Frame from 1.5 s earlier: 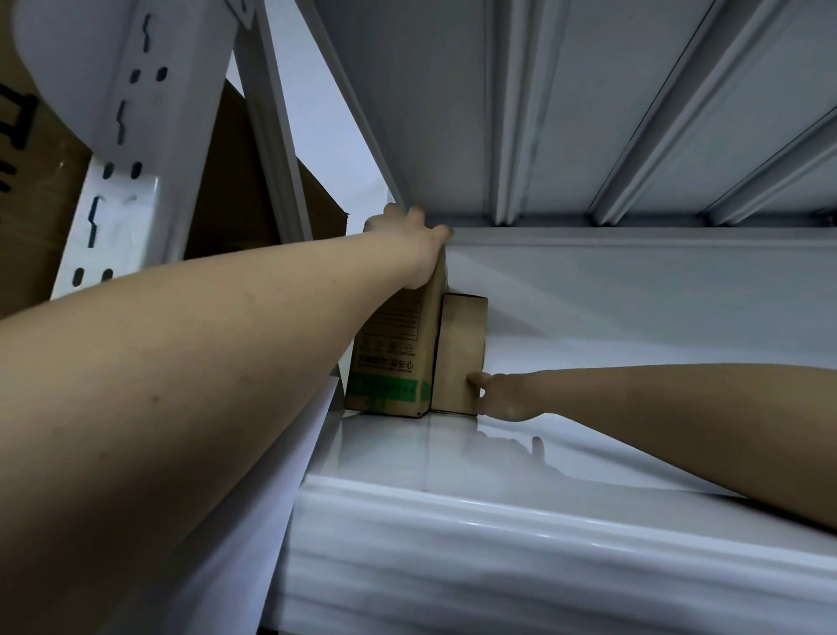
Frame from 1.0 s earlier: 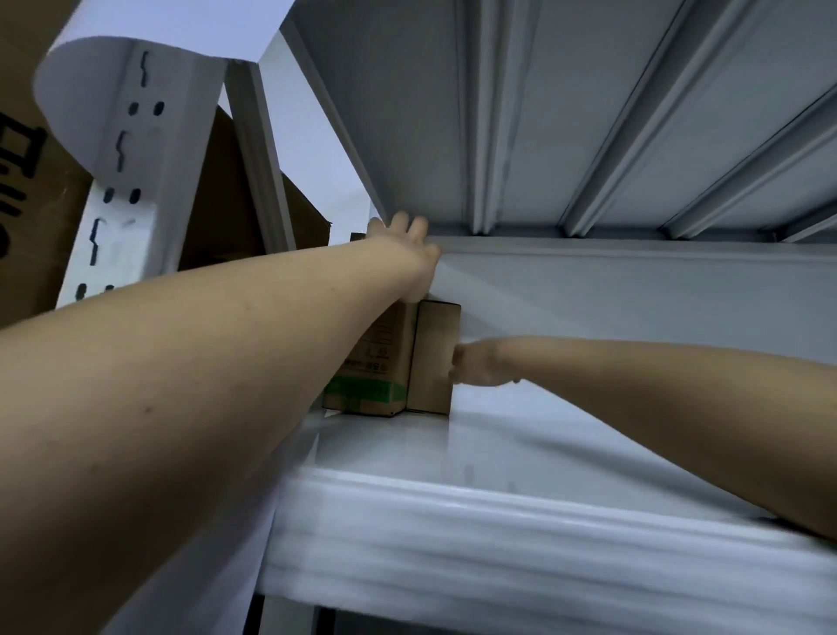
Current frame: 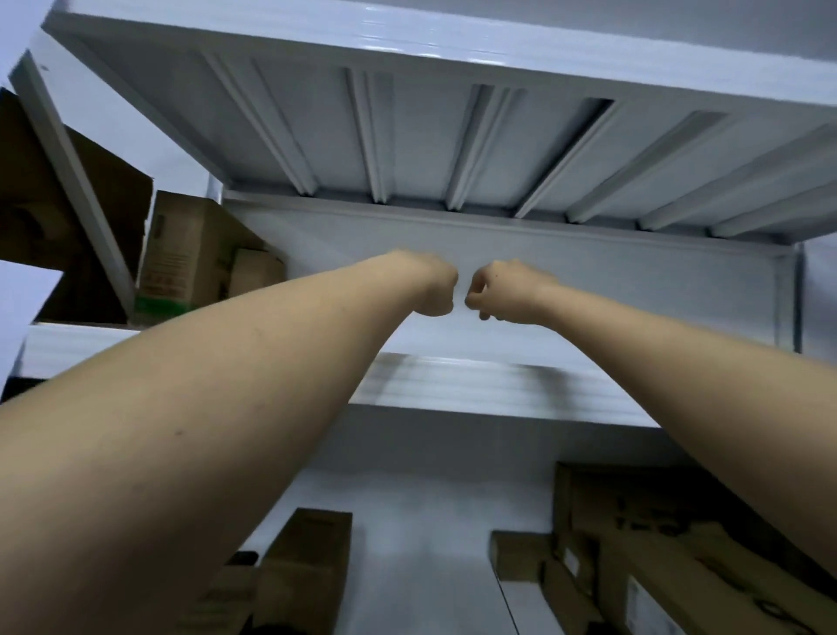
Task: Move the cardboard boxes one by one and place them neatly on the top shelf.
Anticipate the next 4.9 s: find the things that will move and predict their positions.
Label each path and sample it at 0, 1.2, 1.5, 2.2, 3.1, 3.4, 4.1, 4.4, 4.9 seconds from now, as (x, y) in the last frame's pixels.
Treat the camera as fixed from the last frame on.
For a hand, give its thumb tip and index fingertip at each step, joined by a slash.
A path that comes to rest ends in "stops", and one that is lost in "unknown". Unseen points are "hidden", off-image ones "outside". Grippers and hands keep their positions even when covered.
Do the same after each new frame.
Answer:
large cardboard box with 4001 label: (713, 589) (713, 589) (713, 589) outside outside outside outside outside outside
left hand: (439, 289)/(435, 291) (601, 578)/(575, 518) outside/(652, 582) outside outside (682, 629)/outside (688, 632)/(583, 612) (548, 573)/(539, 579) (525, 607)/outside
right hand: (471, 298)/(471, 307) (654, 564)/(646, 528) (749, 615)/(758, 587) outside outside outside outside outside outside

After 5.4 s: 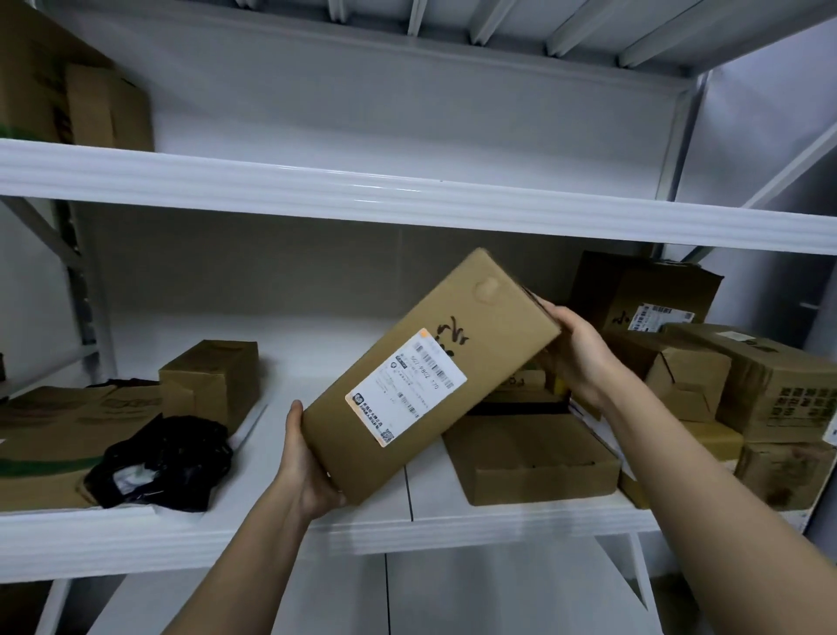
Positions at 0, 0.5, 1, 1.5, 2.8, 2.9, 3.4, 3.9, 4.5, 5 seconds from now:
large cardboard box with 4001 label: (429, 377) (414, 373) (474, 352) (509, 377) (571, 375) (605, 348) (620, 72) outside outside (211, 35)
left hand: (299, 398)/(355, 417) (292, 408)/(347, 417) (329, 380)/(333, 360) (428, 410)/(398, 342) (510, 349)/(506, 306) (561, 327)/(539, 277) outside outside outside outside
right hand: (541, 305)/(512, 297) (545, 301)/(524, 292) (618, 333)/(588, 341) (641, 373)/(601, 388) (743, 361)/(759, 351) (807, 342)/(819, 333) outside outside outside (220, 2)/(255, 7)

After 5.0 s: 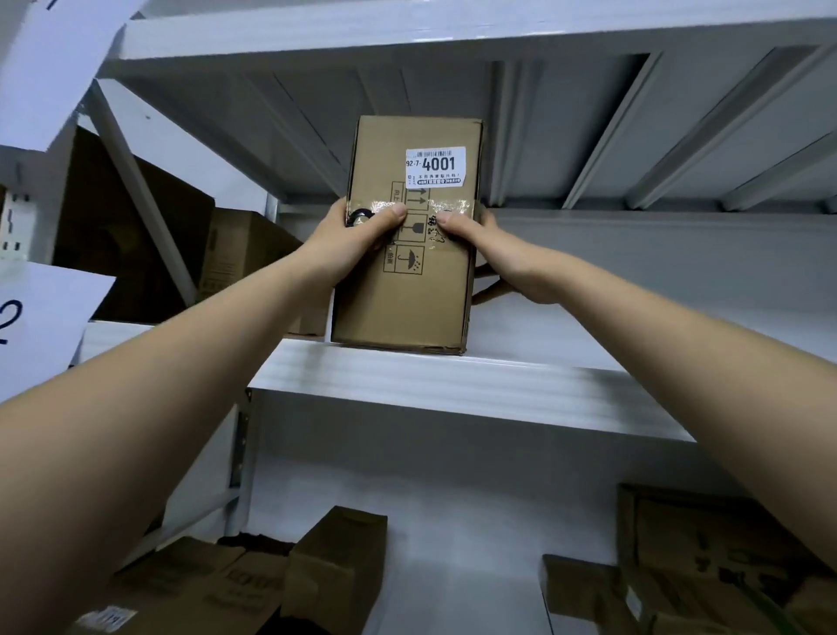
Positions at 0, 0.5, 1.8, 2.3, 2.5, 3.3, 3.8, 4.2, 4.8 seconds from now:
large cardboard box with 4001 label: (408, 236) (396, 256) (376, 270) (372, 270) (371, 271) (342, 269) stops
left hand: (408, 206)/(388, 207) (369, 238)/(346, 217) (285, 309)/(273, 312) (267, 308)/(261, 317) (266, 305)/(260, 312) (347, 294)/(358, 287) (565, 351)/(555, 350) (661, 549)/(678, 454) outside/(652, 573)
right hand: (433, 215)/(452, 212) (394, 245)/(408, 266) (334, 318)/(337, 303) (326, 318)/(338, 301) (331, 320)/(343, 320) (426, 295)/(420, 307) (690, 367)/(653, 359) (764, 553)/(739, 466) outside

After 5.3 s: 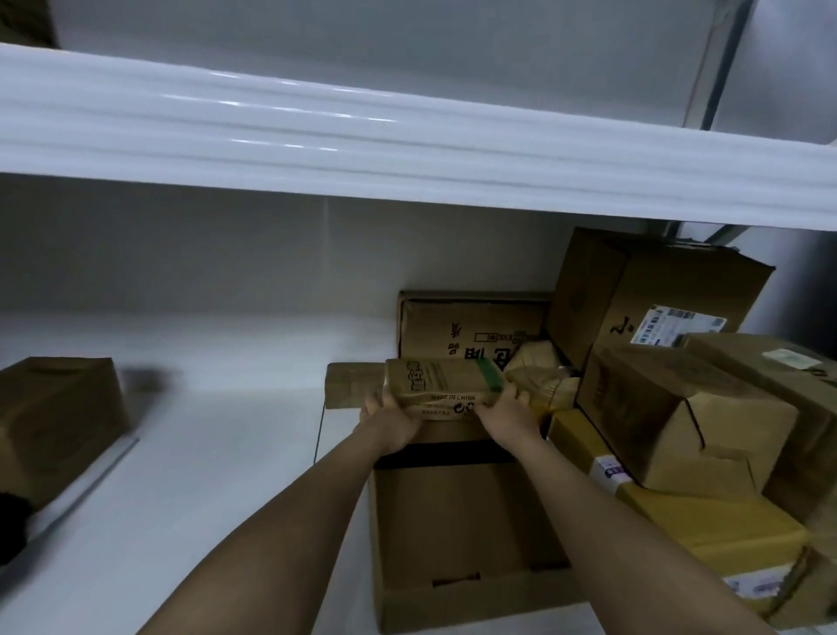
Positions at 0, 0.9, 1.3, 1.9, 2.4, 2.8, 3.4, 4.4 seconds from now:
flat cardboard box with green stripe: (445, 389) (449, 388) (435, 404) (436, 404) (436, 446) (387, 462) (382, 478) outside
left hand: (424, 408)/(384, 380) (395, 375)/(370, 394) (367, 368)/(350, 382) (383, 386)/(393, 397) (384, 424)/(414, 450) (284, 474)/(305, 508) outside/(80, 454) unknown
right hand: (475, 399)/(503, 381) (499, 382)/(518, 389) (509, 384)/(515, 387) (469, 383)/(514, 384) (488, 433)/(469, 444) (473, 417)/(485, 410) (684, 465)/outside unknown

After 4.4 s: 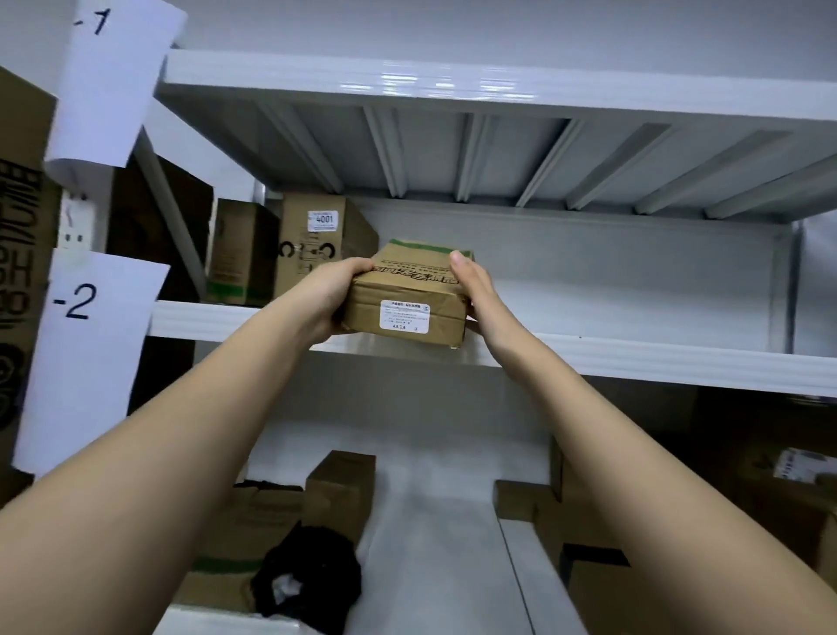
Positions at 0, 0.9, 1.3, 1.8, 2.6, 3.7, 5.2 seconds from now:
flat cardboard box with green stripe: (409, 293) (225, 281) (207, 288) (183, 285) (165, 282) (187, 285) (210, 289)
left hand: (374, 263)/(384, 275) (206, 236)/(206, 264) (178, 239)/(174, 270) (162, 237)/(157, 262) (104, 243)/(121, 248) (147, 243)/(148, 256) (211, 243)/(233, 241)
right hand: (446, 253)/(446, 259) (213, 257)/(269, 263) (211, 267)/(247, 270) (183, 270)/(228, 268) (168, 266)/(215, 261) (192, 278)/(209, 268) (276, 267)/(266, 264)

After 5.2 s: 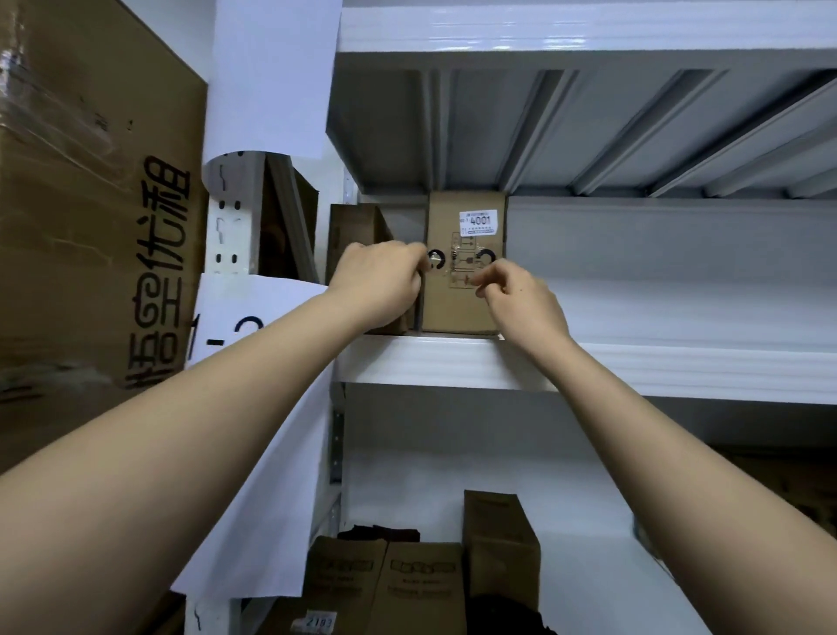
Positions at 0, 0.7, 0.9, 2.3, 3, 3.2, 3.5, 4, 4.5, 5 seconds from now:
small plain cardboard box: hidden (667, 535) (667, 535) (667, 535) (667, 535) (668, 536) (665, 537) (657, 543) (659, 529) (668, 509)
left hand: (413, 256)/(427, 253) (719, 363)/(717, 336) (791, 425)/(787, 378) (787, 597)/(741, 548) (719, 556)/(683, 526) (714, 548)/(676, 522) (715, 544)/(668, 526) (680, 523)/(650, 533) (695, 505)/(666, 516) (693, 496)/(705, 501)
right hand: (493, 284)/(471, 280) (807, 372)/(774, 343) outside (816, 584)/(799, 564) (733, 541)/(738, 527) (721, 536)/(727, 527) (719, 536)/(725, 527) (718, 524)/(713, 533) (706, 513)/(703, 519) (696, 499)/(706, 506)

